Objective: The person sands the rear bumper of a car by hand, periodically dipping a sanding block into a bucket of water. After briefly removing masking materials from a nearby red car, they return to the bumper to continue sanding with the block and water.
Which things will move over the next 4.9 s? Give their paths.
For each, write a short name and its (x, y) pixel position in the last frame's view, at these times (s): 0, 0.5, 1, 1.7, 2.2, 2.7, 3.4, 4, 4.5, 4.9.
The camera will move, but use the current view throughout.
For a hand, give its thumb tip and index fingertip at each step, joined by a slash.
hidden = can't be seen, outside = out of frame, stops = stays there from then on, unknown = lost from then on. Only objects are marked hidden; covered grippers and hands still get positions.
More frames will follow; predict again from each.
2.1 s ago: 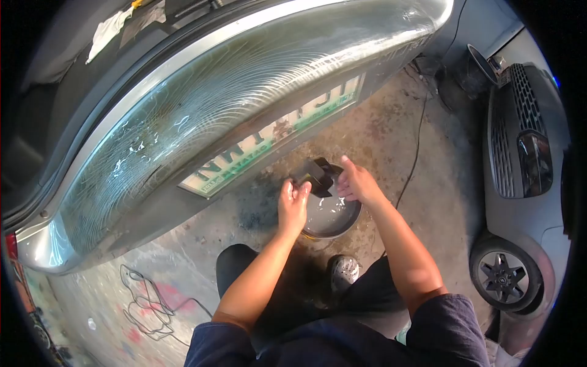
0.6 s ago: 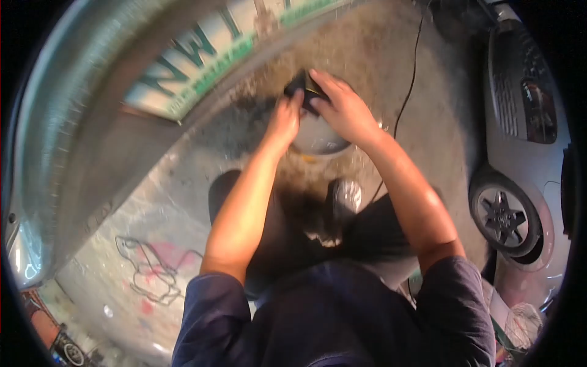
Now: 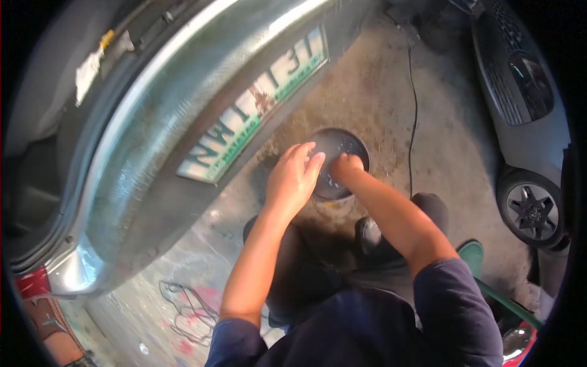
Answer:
black sandpaper sheet with yellow backing: (307, 85) outside outside (218, 78) (275, 38) (324, 0) (301, 27) outside hidden hidden
left hand: (322, 156)/(311, 145) (197, 116)/(201, 47) (195, 127)/(196, 36) (197, 125)/(201, 41) (205, 120)/(205, 42) (201, 122)/(207, 42) unknown
right hand: (335, 175)/(338, 170) (313, 11)/outside outside (236, 88)/(233, 58) (273, 68)/(285, 36) (310, 21)/outside (289, 52)/(316, 22) outside outside outside

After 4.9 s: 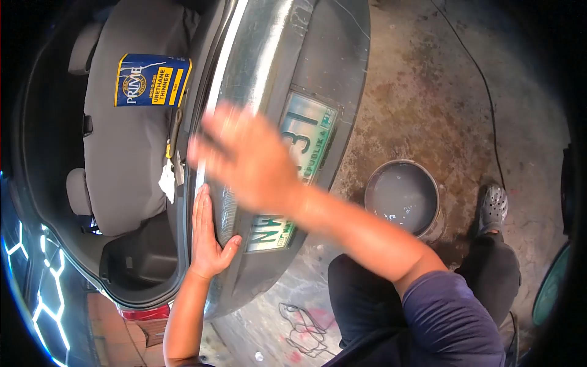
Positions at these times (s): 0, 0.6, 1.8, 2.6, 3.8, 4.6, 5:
black sandpaper sheet with yellow backing: hidden hidden hidden outside (266, 66) (289, 101) (240, 64)
left hand: (238, 236)/(208, 193) (234, 237)/(206, 197) (282, 79)/(248, 48) (233, 146)/(217, 97) (233, 154)/(214, 99) (261, 154)/(245, 118) (265, 60)/(212, 53)
right hand: (217, 151)/(197, 131) (230, 207)/(206, 196) (396, 211)/(394, 210) (264, 13)/outside (276, 97)/(268, 70) (283, 128)/(299, 93) (311, 149)/(373, 46)

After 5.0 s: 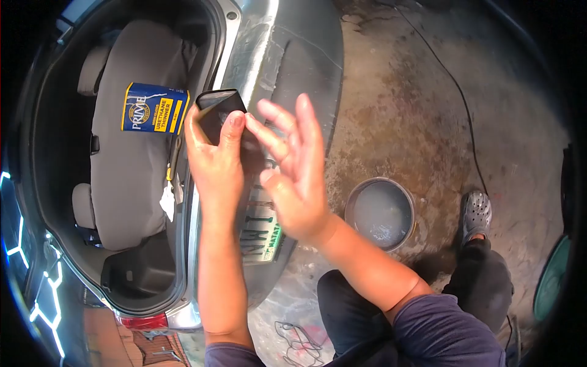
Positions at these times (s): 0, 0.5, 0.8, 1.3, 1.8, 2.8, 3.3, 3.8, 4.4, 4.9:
black sandpaper sheet with yellow backing: (220, 112) (234, 159) (252, 96) (249, 104) (264, 78) (338, 192) (343, 179) (340, 182) (312, 185) (203, 141)
black rectangular sanding block: hidden hidden hidden hidden hidden (346, 185) (373, 155) (373, 144) (369, 126) (357, 134)
left hand: (235, 110)/(202, 102) (242, 143)/(216, 131) (260, 78)/(234, 70) (260, 95)/(235, 84) (276, 61)/(243, 53) (330, 190)/(332, 189) (321, 189)/(323, 187) (326, 200)/(326, 192) (280, 183)/(280, 172) (178, 154)/(163, 145)
right hand: (265, 171)/(301, 95) (355, 161)/(364, 149) (353, 167)/(362, 162) (354, 168)/(362, 161) (355, 152)/(364, 146) (344, 196)/(346, 180) (365, 139)/(364, 140) (363, 129)/(364, 132) (364, 106)/(363, 112) (353, 114)/(353, 118)

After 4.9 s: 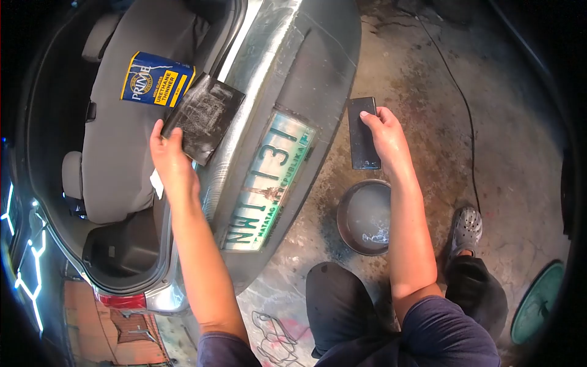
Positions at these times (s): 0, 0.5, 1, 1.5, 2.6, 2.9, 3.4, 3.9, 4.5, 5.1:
black sandpaper sheet with yellow backing: (205, 117) (217, 113) (230, 123) (224, 113) hidden hidden hidden hidden hidden hidden
black rectangular sanding block: (363, 133) (357, 137) (359, 210) (361, 220) (361, 220) (361, 220) (361, 220) (361, 220) (361, 220) hidden
left hand: (177, 128)/(163, 117) (222, 143)/(204, 110) (238, 165)/(216, 128) (229, 156)/(211, 122) (165, 270)/(174, 260) (336, 268)/(340, 261) (375, 215)/(371, 220) (376, 217)/(371, 220) (375, 195)/(375, 210) (369, 220)/(375, 216)
right hand: (365, 112)/(364, 116) (351, 114)/(351, 116) (349, 195)/(355, 186) (355, 219)/(366, 211) (405, 300)/(428, 279) (369, 252)/(376, 245) (377, 212)/(384, 216) (385, 218)/(389, 222) (382, 217)/(384, 223) (384, 210)/(381, 216)

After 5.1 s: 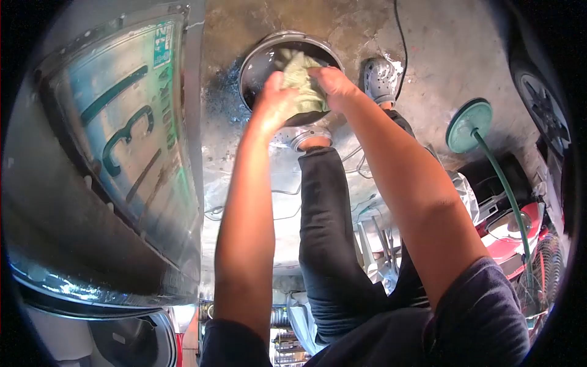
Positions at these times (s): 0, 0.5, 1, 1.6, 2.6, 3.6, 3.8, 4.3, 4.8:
left hand: (294, 93)/(295, 81) (331, 200)/(309, 173) (308, 310)/(304, 300) (326, 314)/(327, 308) (344, 298)/(346, 294) (345, 299)/(346, 295) (351, 295)/(351, 290) (381, 291)/(382, 287) (398, 287)/(397, 283)
right hand: (304, 69)/(298, 76) (325, 100)/(331, 82) (519, 101)/(513, 72) (308, 308)/(313, 288) (251, 313)/(248, 309) (309, 298)/(307, 296) (329, 302)/(327, 299) (338, 296)/(337, 294) (382, 287)/(381, 285)

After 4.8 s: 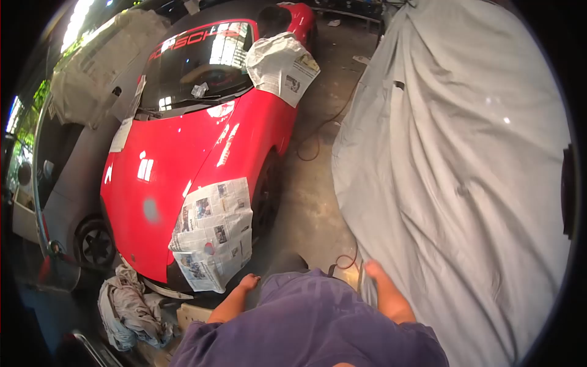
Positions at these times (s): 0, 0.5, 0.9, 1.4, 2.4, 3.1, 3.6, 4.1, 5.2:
gray sandpaper piece: (200, 90) (200, 90) (200, 90) (201, 89) (208, 85) (268, 37) (299, 40) (216, 68) hidden
left hand: (261, 278)/(257, 280) (275, 190)/(271, 196) (245, 99)/(246, 101) (207, 89)/(203, 91) (206, 87)/(206, 89) (262, 44)/(265, 38) (290, 43)/(293, 38) (221, 64)/(206, 74) (342, 22)/(342, 23)
right hand: (362, 265)/(365, 266) (363, 205)/(365, 205) (375, 162)/(373, 165) (363, 112)/(363, 115) (340, 100)/(343, 102) (309, 61)/(307, 66) (306, 41)/(304, 42) (345, 103)/(349, 107) (361, 47)/(364, 49)

